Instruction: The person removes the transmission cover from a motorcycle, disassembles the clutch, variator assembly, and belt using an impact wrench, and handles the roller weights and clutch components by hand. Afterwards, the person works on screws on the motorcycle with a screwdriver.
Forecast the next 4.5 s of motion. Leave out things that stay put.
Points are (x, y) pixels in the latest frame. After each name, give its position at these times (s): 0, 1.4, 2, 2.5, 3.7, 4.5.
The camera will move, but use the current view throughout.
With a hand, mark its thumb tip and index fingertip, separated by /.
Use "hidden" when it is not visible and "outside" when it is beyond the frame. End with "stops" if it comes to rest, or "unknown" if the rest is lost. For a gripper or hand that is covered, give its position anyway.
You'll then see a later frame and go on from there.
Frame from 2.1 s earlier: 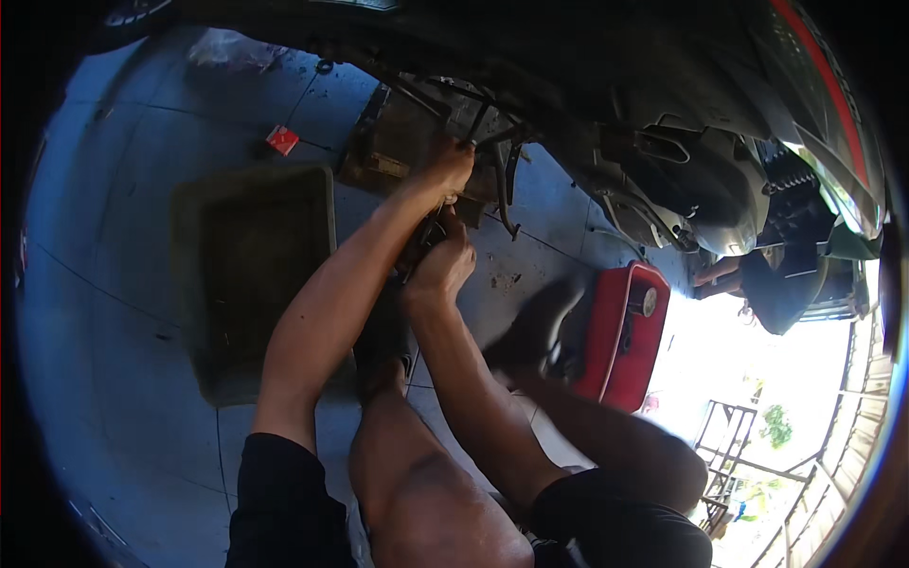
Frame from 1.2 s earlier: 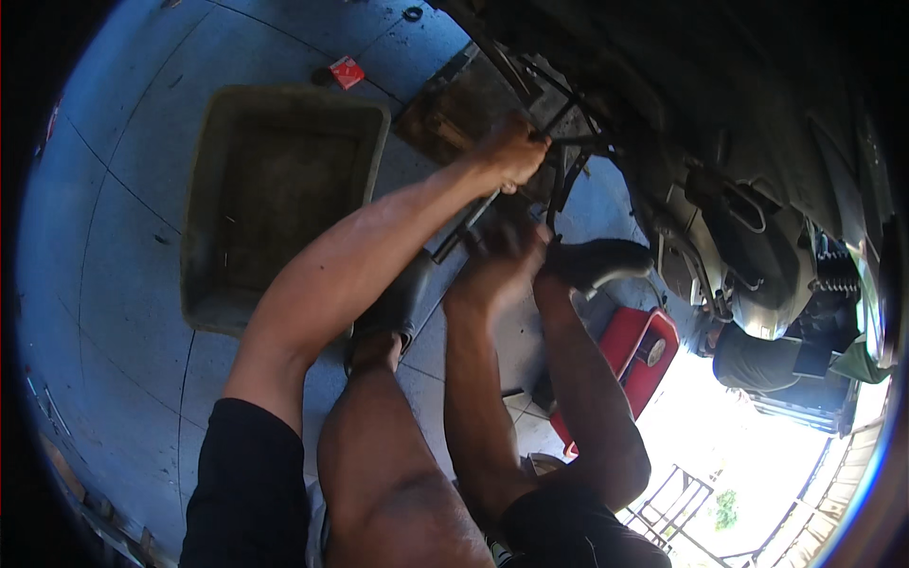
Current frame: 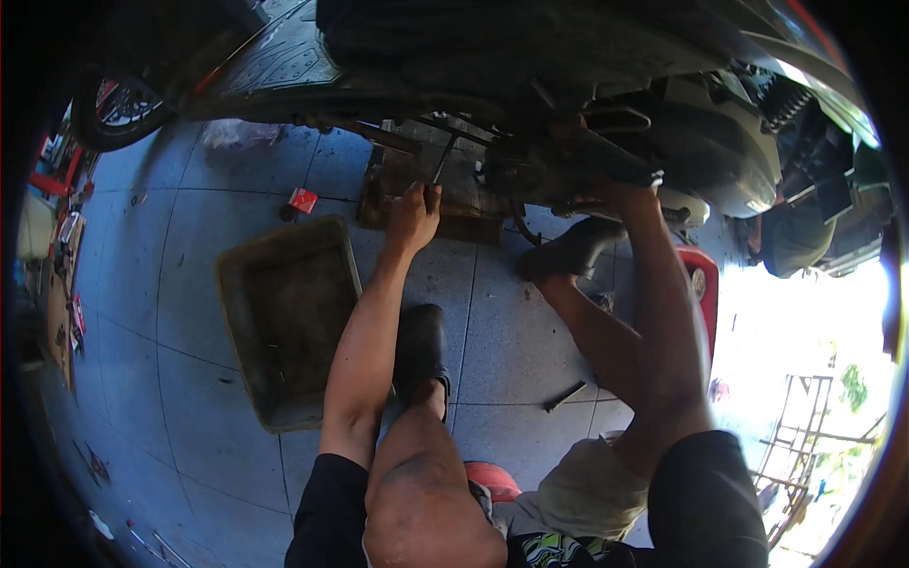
T-handle socket wrench: (442, 163) (437, 229) stops
grey metal transmission cover: (575, 173) (530, 286) (466, 294) (460, 286) (478, 272) (422, 226)
left hand: (439, 186)/(428, 193) (369, 245)/(403, 241) (386, 269)/(379, 239) (354, 264)/(351, 241) (339, 215)/(370, 221) (315, 223)/(320, 217)
right hand: (580, 187)/(591, 145) (548, 333)/(566, 316) (491, 344)/(499, 336) (550, 272)/(539, 276) (614, 279)/(587, 280) (525, 233)/(506, 239)

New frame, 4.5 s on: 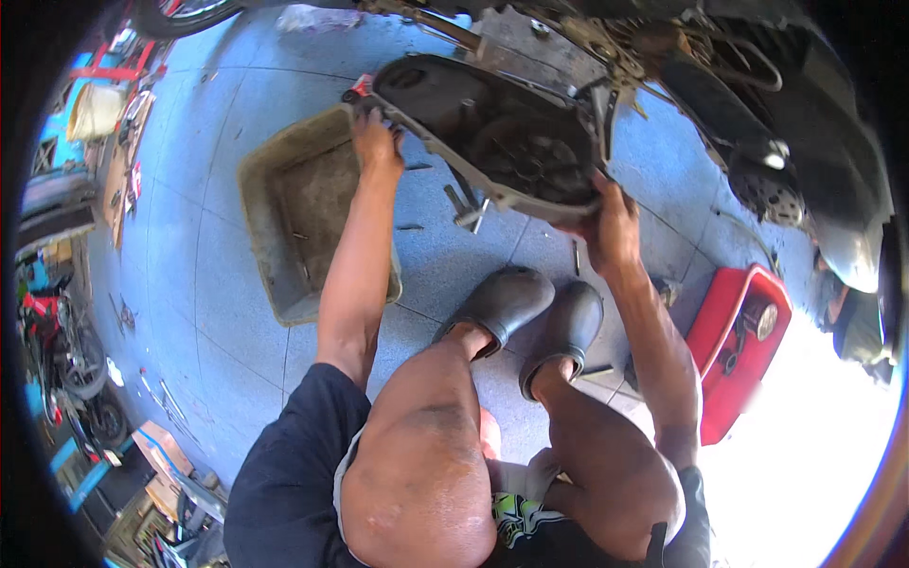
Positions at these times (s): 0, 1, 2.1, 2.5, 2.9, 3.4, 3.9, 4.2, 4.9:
grey metal transmission cover: (486, 135) (413, 97) (408, 98) (406, 92) (380, 79) (307, 58) stops
grey-green plastic tub: (313, 216) (313, 216) (313, 216) (313, 216) (313, 216) (313, 216) (338, 218) (335, 202) (335, 202)
left hand: (376, 111)/(383, 106) (424, 233)/(421, 234) (354, 207)/(339, 215) (491, 190)/(479, 161) (471, 141)/(443, 126) (329, 145)/(287, 134) (400, 251)/(390, 218) (389, 317)/(385, 282) (310, 492)/(309, 480)
right hand: (599, 176)/(578, 177) (487, 164)/(469, 169) (560, 266)/(566, 259) (556, 270)/(566, 259) (559, 280)/(568, 271) (565, 287)/(575, 281) (625, 317)/(644, 310) (665, 403)/(675, 395) unknown

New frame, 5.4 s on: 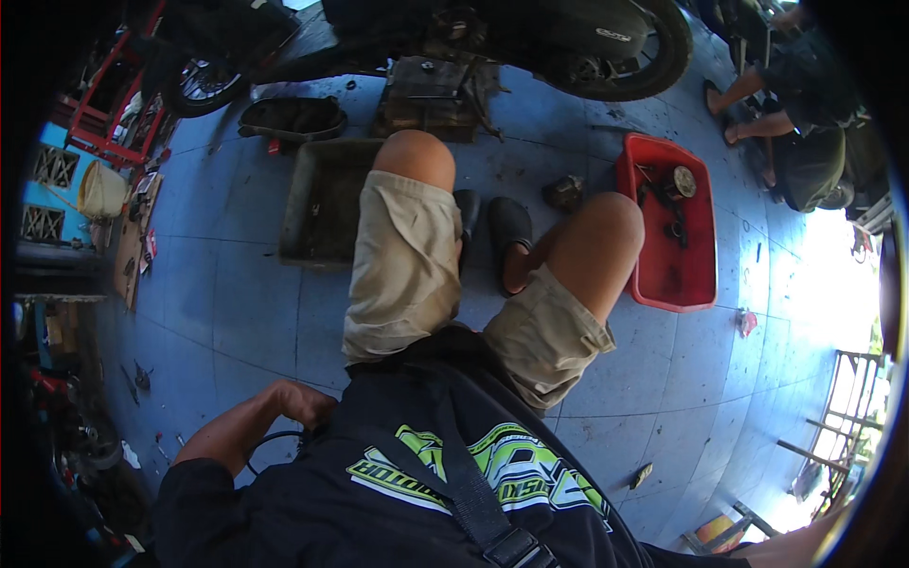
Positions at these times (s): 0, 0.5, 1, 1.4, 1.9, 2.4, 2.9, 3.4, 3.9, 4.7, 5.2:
T-handle socket wrench: (424, 140) (424, 140) (424, 140) (424, 140) (424, 140) (410, 143) (407, 147) (593, 195) (638, 247) (648, 235) (648, 235)
grey-green plastic tub: (328, 202) (328, 202) (328, 202) (328, 202) (345, 177) (359, 171) stops
slim metal socket extension: (549, 284) (549, 284) (549, 284) (549, 284) (549, 284) (556, 287) (630, 276) (639, 225) stops
deep steel socket: hidden hidden hidden hidden hidden hidden (682, 211) (682, 211) (682, 211) (571, 205) (493, 207)
left hand: (313, 434)/(328, 431) (316, 454)/(342, 447) (340, 442)/(345, 442) (335, 391)/(335, 392) (387, 234)/(378, 227) (412, 174)/(400, 164) (398, 182)/(385, 190) (548, 168)/(545, 157) (525, 190)/(534, 176) (466, 191)/(465, 180) (527, 147)/(542, 170)
right hand: outside outside outside outside/(652, 561) (639, 233)/(636, 226) (542, 296)/(545, 293) (623, 277)/(626, 279) (632, 211)/(628, 206) (659, 280)/(657, 290) (672, 230)/(679, 231) (574, 200)/(586, 188)

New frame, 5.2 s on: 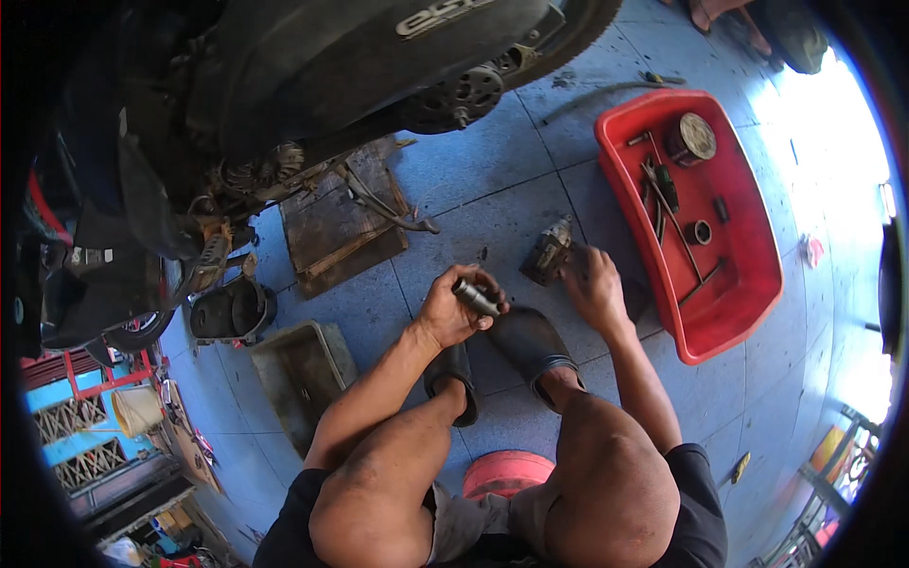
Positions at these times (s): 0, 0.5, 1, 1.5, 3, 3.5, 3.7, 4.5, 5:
cordless impact wrench: (564, 261) (569, 294) (546, 311) (519, 235) (513, 247) (553, 294) (569, 285) (556, 271) (560, 277)
deep steel socket: (476, 298) (466, 253) (484, 266) (480, 134) (492, 159) (421, 293) (322, 378) (303, 341) hidden
left hand: (462, 254)/(500, 276) (468, 243)/(437, 246) (474, 244)/(463, 246) (487, 145)/(491, 149) (440, 115)/(486, 128) (377, 270)/(390, 284) (315, 343)/(320, 355) (313, 338)/(299, 337) (445, 135)/(459, 151)
right hand: (564, 284)/(574, 251) (566, 316)/(571, 283) (527, 334)/(522, 309) (502, 247)/(514, 224) (510, 242)/(521, 210) (570, 292)/(563, 269) (580, 286)/(578, 261) (561, 278)/(572, 249) (655, 219)/(657, 216)

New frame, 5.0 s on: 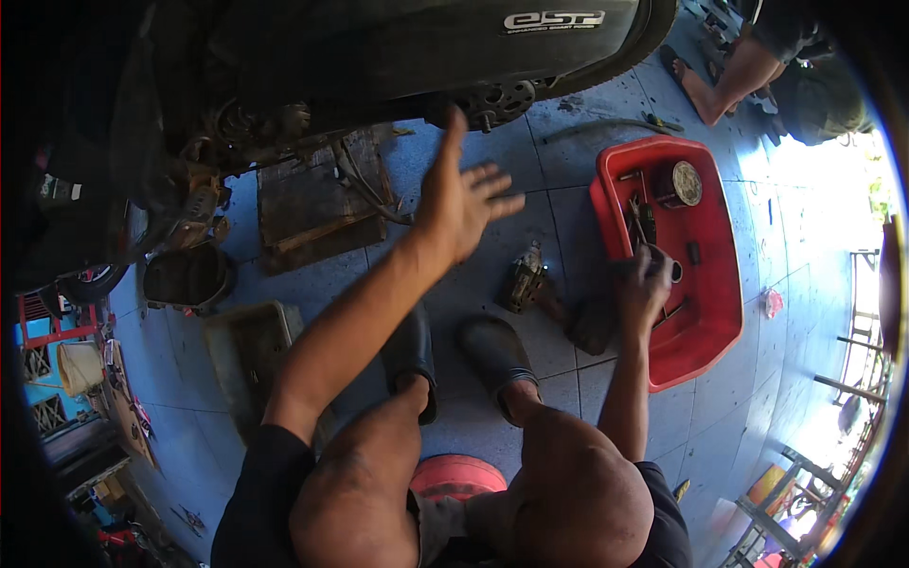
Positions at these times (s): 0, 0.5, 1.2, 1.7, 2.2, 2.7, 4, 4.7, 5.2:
round perforated clutch bell: (490, 104) (491, 127) (506, 229) (477, 275) (474, 286) (319, 336) hidden hidden hidden
left hand: (473, 135)/(468, 152) (433, 108)/(476, 107) (449, 215)/(463, 225) (444, 273)/(434, 286) (256, 315)/(249, 321) (293, 343)/(295, 338) (267, 331)/(246, 318) (309, 293)/(302, 278) (425, 267)/(429, 254)
right hand: (641, 254)/(641, 252) (611, 245)/(613, 239) (553, 219)/(526, 229) (517, 256)/(505, 266) (504, 280)/(502, 282) (464, 301)/(470, 282) (686, 266)/(688, 244) (681, 289)/(687, 288) (602, 292)/(623, 279)

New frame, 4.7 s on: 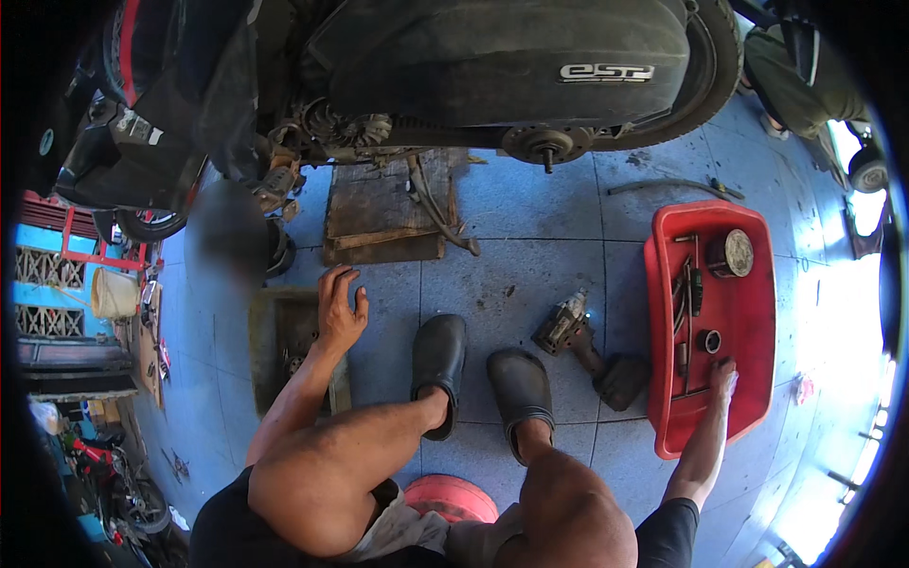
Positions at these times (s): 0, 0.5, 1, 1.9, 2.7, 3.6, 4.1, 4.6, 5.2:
cordless impact wrench: (585, 349) (585, 349) (575, 341) (486, 344) (472, 321) (477, 323) (462, 321) stops
short dark socket: hidden hidden (464, 310) (467, 288) hidden hidden hidden hidden hidden
left hand: (359, 289)/(355, 274) (472, 289)/(479, 279) (467, 289)/(470, 295) (479, 275)/(483, 269) (468, 254)/(479, 248) (463, 239)/(468, 261) (455, 238)/(457, 253) stops
right hand: (717, 362)/(723, 361) (635, 347)/(657, 338) (567, 343)/(583, 324) (503, 368)/(513, 337) (476, 340)/(488, 314) (472, 341)/(487, 314) (466, 337)/(479, 307) stops

